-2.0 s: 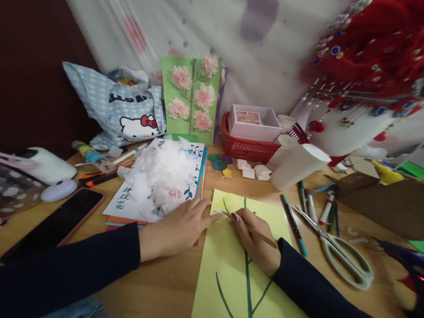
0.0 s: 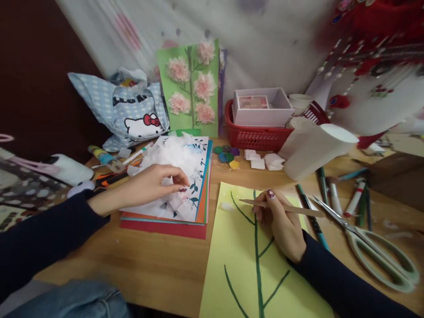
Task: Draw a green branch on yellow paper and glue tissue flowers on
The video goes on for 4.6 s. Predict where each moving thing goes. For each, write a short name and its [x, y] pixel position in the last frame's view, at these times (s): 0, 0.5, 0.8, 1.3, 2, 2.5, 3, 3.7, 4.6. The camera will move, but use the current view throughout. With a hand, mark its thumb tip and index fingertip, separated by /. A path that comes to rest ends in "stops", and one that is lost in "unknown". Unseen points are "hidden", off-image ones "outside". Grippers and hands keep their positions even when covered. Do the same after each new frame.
pointed wooden stick: [282, 207] [277, 207] [287, 210] [281, 229] [268, 218] [264, 218] [272, 208] [267, 213] [266, 206]
small white tissue piece: hidden [181, 194] [199, 202] [234, 211] [228, 202] stops
left hand: [187, 187]/[186, 188] [190, 199]/[187, 201] [199, 193]/[195, 196] [235, 207]/[232, 206] [228, 209]/[230, 189] [224, 232]/[228, 189] stops
right hand: [267, 189]/[258, 205] [262, 190]/[256, 205] [266, 195]/[266, 209] [257, 214]/[259, 229] [248, 205]/[250, 216] [244, 207]/[246, 217] [255, 197]/[256, 209] [247, 203]/[249, 215] [249, 197]/[250, 208]

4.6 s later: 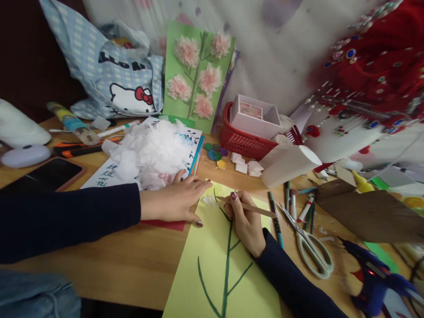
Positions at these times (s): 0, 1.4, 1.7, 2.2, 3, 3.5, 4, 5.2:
pointed wooden stick: [246, 206] [266, 202] [266, 202] [270, 205] [250, 203] [248, 204] [263, 199] [262, 197]
small white tissue piece: hidden [170, 184] [200, 181] [222, 200] [216, 200] stops
left hand: [200, 224]/[212, 187] [174, 180]/[171, 181] [200, 178]/[194, 181] [222, 198]/[222, 201] [204, 209]/[203, 214] [166, 237]/[191, 230] unknown
right hand: [233, 195]/[230, 206] [253, 187]/[244, 199] [255, 187]/[245, 199] [263, 191]/[247, 206] [242, 191]/[234, 207] [232, 194]/[229, 207] [254, 185]/[243, 197] [249, 186]/[244, 196]

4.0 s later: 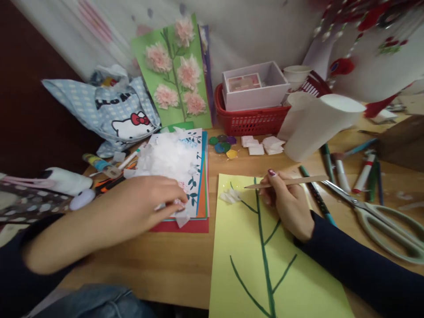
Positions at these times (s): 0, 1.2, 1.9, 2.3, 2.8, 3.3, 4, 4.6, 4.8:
pointed wooden stick: [286, 182] [283, 180] [279, 182] [277, 183] [272, 193] [285, 187] [268, 191] [268, 196] [282, 187]
small white tissue piece: hidden hidden hidden [177, 204] [247, 181] [238, 193] [237, 196] stops
right hand: [268, 169]/[262, 185] [262, 172]/[263, 183] [256, 175]/[258, 186] [255, 176]/[258, 189] [251, 187]/[252, 199] [267, 178]/[262, 196] [250, 185]/[253, 198] [248, 189]/[251, 201] [265, 176]/[257, 192]

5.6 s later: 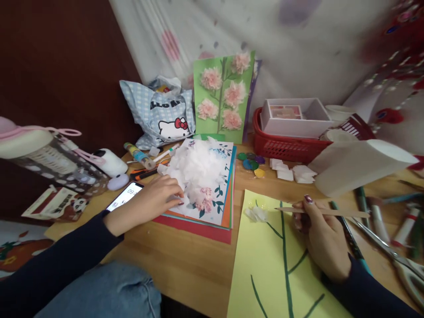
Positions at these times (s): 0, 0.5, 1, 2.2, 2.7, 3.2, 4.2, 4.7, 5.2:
pointed wooden stick: [321, 211] [319, 212] [300, 200] [288, 202] [281, 200] [278, 200] [279, 199] [303, 182] [286, 186]
small white tissue piece: hidden [185, 201] [187, 200] [251, 203] [250, 205] [250, 205] [250, 205] hidden hidden
left hand: [184, 199]/[181, 200] [184, 200]/[183, 200] [187, 195]/[184, 198] [247, 202]/[249, 201] [243, 220]/[256, 195] [242, 219]/[255, 196] [242, 220]/[255, 198] [246, 173]/[250, 169] [195, 190]/[198, 188]
right hand: [301, 197]/[295, 208] [299, 197]/[293, 209] [284, 189]/[281, 198] [272, 199]/[264, 204] [266, 197]/[258, 203] [263, 198]/[258, 207] [266, 199]/[259, 208] [299, 182]/[285, 191] unknown

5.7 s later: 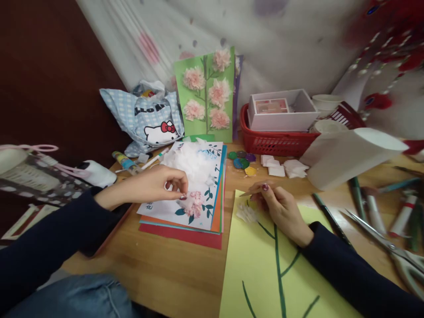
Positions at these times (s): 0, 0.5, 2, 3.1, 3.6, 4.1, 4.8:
pointed wooden stick: [258, 189] [260, 194] [268, 197] [270, 200] [267, 201] [282, 190] [277, 188]
small white tissue piece: [184, 198] [233, 190] [239, 204] [241, 209] [241, 209] hidden hidden
left hand: [183, 195]/[183, 195] [231, 190]/[229, 190] [234, 205]/[237, 203] [225, 209]/[234, 210] [224, 209]/[235, 210] [224, 191]/[228, 194] [188, 203]/[190, 203]
right hand: [263, 185]/[254, 196] [260, 187]/[254, 204] [255, 194]/[251, 203] [258, 196]/[250, 205] [254, 198]/[248, 207] [276, 185]/[263, 195] [274, 183]/[262, 192]

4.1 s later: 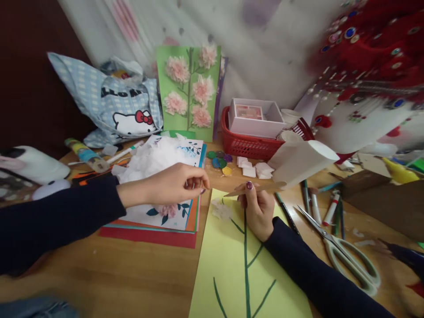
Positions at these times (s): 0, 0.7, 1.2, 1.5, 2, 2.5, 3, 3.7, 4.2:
pointed wooden stick: [253, 189] [249, 187] [239, 188] [231, 189] [233, 196] [252, 195] [255, 191] [242, 194] [242, 196]
small white tissue piece: hidden hidden [164, 199] [185, 193] [219, 198] [219, 203] stops
left hand: [201, 190]/[205, 192] [162, 202]/[165, 202] [164, 195]/[159, 197] [189, 188]/[184, 191] [223, 192]/[220, 195] [222, 198]/[220, 201] [219, 199]/[219, 200] [214, 242]/[215, 237] [209, 245]/[211, 240]
right hand: [249, 184]/[237, 194] [247, 182]/[236, 190] [240, 182]/[232, 193] [235, 181]/[228, 195] [235, 187]/[229, 202] [240, 191]/[233, 202] [245, 186]/[236, 198] [232, 191]/[226, 202] [232, 194]/[227, 207]

